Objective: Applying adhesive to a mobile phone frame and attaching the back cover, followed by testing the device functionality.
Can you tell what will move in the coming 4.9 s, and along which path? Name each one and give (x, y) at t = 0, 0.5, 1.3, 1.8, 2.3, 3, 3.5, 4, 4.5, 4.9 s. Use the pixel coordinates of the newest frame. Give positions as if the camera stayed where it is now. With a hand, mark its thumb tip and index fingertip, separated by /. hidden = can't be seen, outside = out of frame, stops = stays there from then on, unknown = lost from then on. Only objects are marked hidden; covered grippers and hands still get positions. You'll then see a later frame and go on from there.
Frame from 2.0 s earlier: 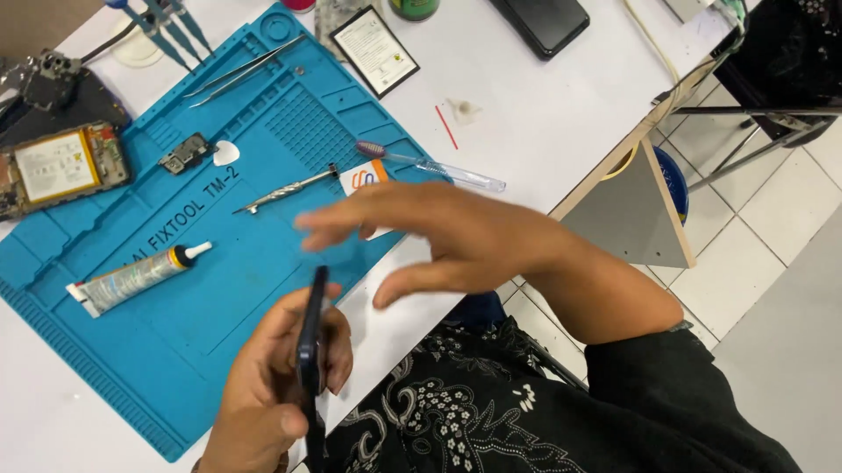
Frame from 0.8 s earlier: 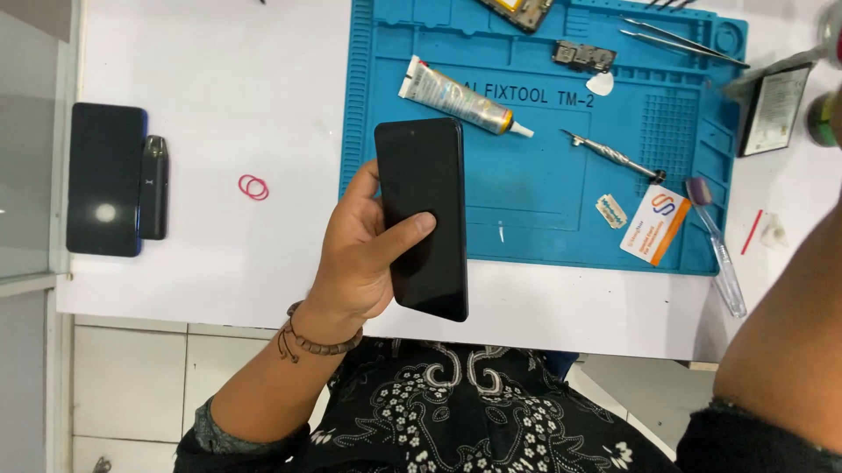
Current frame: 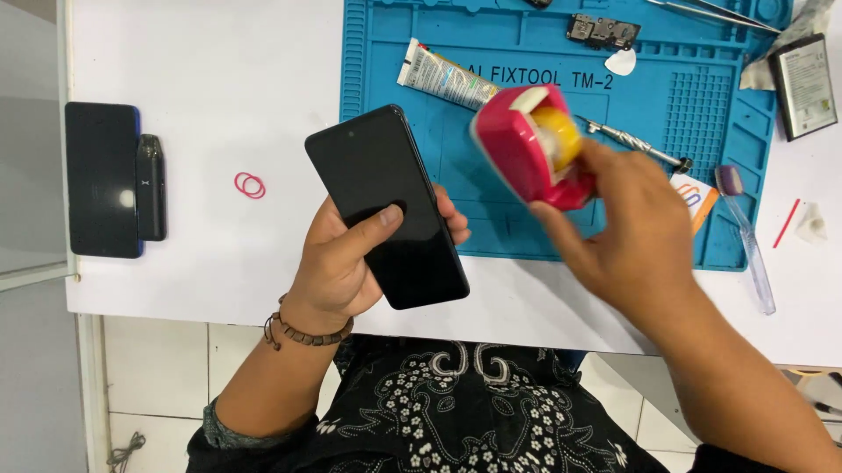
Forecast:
black smartphone: (387, 208) (382, 224) (436, 251) (450, 243) (470, 260) (487, 257) (489, 275) (464, 291) (444, 264) (444, 260)
pink tape dispenser: (533, 147) (457, 178) (467, 178) stops
left hand: (399, 208)/(429, 189) (396, 219)/(393, 170) (455, 255)/(450, 205) (468, 244)/(460, 199) (481, 254)/(479, 190) (514, 302)/(474, 170) (513, 314)/(496, 189) (486, 335)/(469, 202) (480, 294)/(420, 187) (482, 293)/(422, 191)
right hand: (536, 207)/(581, 150) (483, 226)/(500, 183) (517, 213)/(520, 230) (503, 219)/(508, 229) (532, 293)/(534, 305) (524, 306)/(526, 314) (524, 315)/(531, 314) (490, 308)/(509, 274) (490, 198)/(500, 206) (507, 211)/(515, 232)

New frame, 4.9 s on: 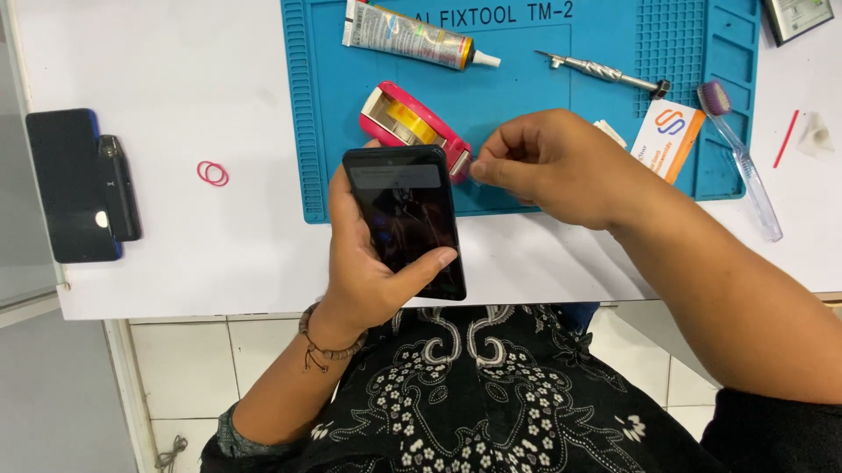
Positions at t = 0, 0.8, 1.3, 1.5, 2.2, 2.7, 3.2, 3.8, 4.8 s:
black smartphone: (405, 221) (427, 219) (454, 197) (495, 229) (465, 199) (458, 215) (446, 266) (413, 216) (418, 203)
left hand: (449, 251)/(373, 151) (460, 245)/(389, 147) (306, 229)/(359, 160) (448, 284)/(464, 186) (486, 241)/(457, 140) (482, 253)/(457, 161) (451, 309)/(458, 202) (448, 240)/(400, 181) (448, 226)/(402, 176)
right hand: (472, 166)/(484, 189) (484, 190)/(483, 185) (565, 156)/(573, 83) (532, 127)/(526, 51) (515, 251)/(512, 255) (509, 261)/(511, 258) (468, 285)/(478, 269) (455, 150)/(467, 163) (477, 244)/(496, 181)

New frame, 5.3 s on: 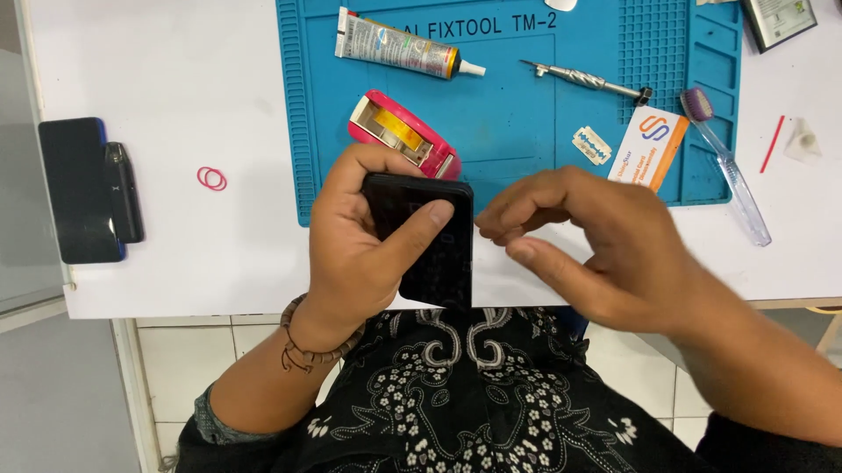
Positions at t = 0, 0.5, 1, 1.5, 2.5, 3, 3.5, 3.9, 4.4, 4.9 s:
black smartphone: (424, 239) (440, 257) (436, 280) (437, 306) (372, 203) (374, 199) (369, 187) (390, 197) (421, 199) (404, 191)
left hand: (444, 209)/(414, 180) (467, 233)/(441, 205) (476, 270)/(440, 233) (449, 291)/(436, 246) (343, 234)/(350, 140) (389, 239)/(349, 123) (358, 220)/(357, 156) (385, 222)/(382, 162) (403, 229)/(406, 177) (385, 219)/(400, 150)
right hand: (508, 251)/(505, 231) (505, 241)/(507, 247) (512, 266)/(502, 259) (457, 264)/(478, 241) (419, 195)/(372, 148) (422, 203)/(387, 132) (451, 157)/(452, 153) (444, 160)/(455, 173) (466, 184)/(473, 199) (499, 209)/(502, 174)

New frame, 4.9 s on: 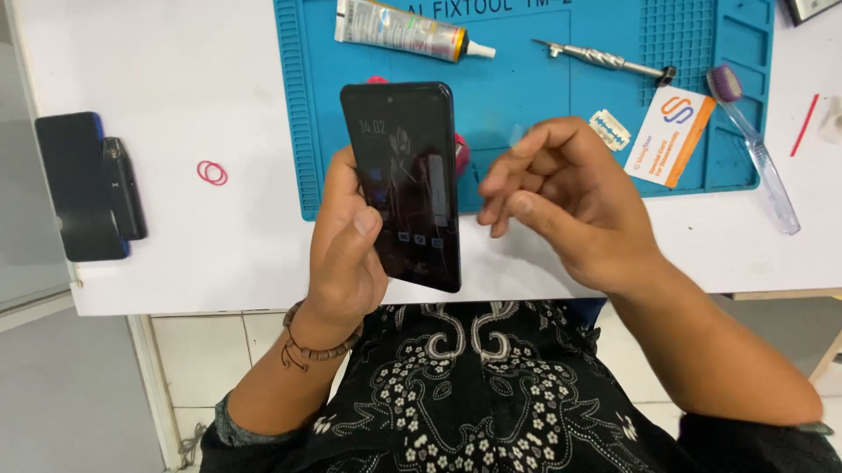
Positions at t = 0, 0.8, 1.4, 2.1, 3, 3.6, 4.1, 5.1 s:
black smartphone: (403, 184) (439, 179) (431, 118) (427, 114) (456, 143) (479, 149) (382, 132) (398, 228)
left hand: (382, 216)/(398, 139) (471, 250)/(381, 94) (471, 242)/(375, 82) (466, 242)/(369, 69) (471, 287)/(413, 89) (465, 312)/(438, 97) (427, 252)/(342, 112) (405, 207)/(384, 180)
right hand: (505, 200)/(508, 163) (509, 216)/(499, 154) (484, 227)/(518, 145) (496, 240)/(496, 253) (494, 296)/(504, 292) (488, 311)/(493, 271) (482, 228)/(462, 154) (467, 155)/(484, 176)

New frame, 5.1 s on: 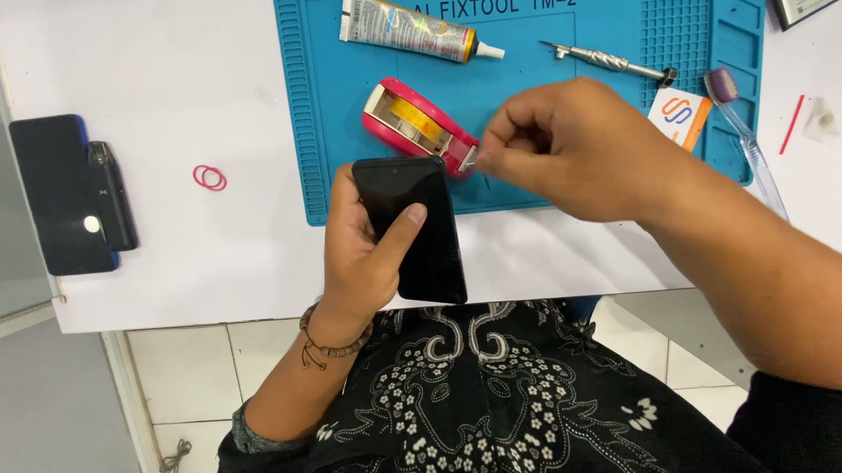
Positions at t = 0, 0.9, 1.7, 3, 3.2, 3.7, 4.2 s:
black smartphone: (412, 230) (420, 274) (480, 260) (477, 277) (468, 292) (437, 312) (401, 187)
left hand: (419, 208)/(396, 182) (413, 232)/(435, 227) (502, 267)/(488, 244) (504, 297)/(465, 273) (481, 311)/(451, 278) (440, 326)/(438, 278) (332, 177)/(327, 162)
right hand: (480, 156)/(497, 177) (556, 219)/(552, 239) (541, 249)/(554, 277) (527, 279)/(541, 294) (501, 299)/(524, 302) (441, 306)/(466, 254) (490, 231)/(462, 180)

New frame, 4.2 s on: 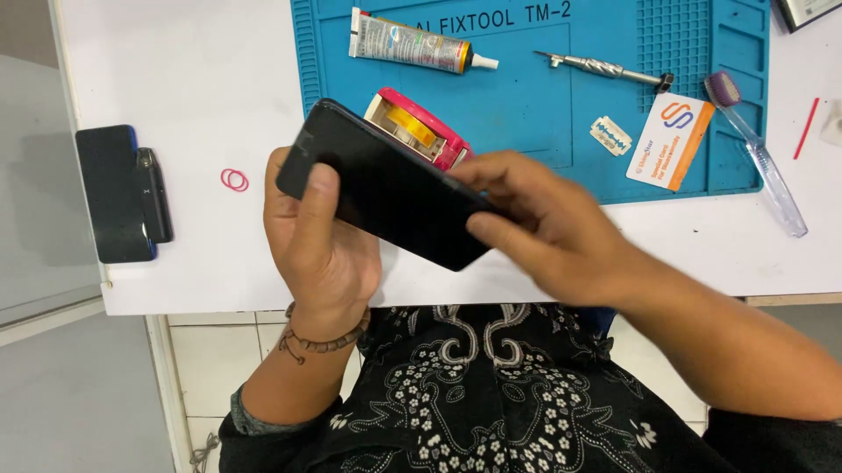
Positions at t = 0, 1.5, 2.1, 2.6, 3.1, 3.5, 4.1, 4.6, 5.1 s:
black smartphone: (388, 184) (429, 153) (443, 95) (452, 95) (521, 157) (660, 153) hidden hidden hidden
phone battery with white label: (809, 13) (809, 13) (809, 13) (809, 13) (809, 13) (809, 13) (809, 13) outside hidden
left hand: (322, 173)/(320, 160) (438, 221)/(419, 174) (465, 186)/(436, 102) (505, 225)/(458, 116) (531, 325)/(560, 131) (643, 254)/(657, 124) (762, 18)/outside outside outside
right hand: (474, 227)/(448, 178) (475, 170)/(490, 191) (504, 209)/(513, 221) (520, 230)/(532, 237) (551, 316)/(547, 256) (651, 182)/(753, 40) unknown

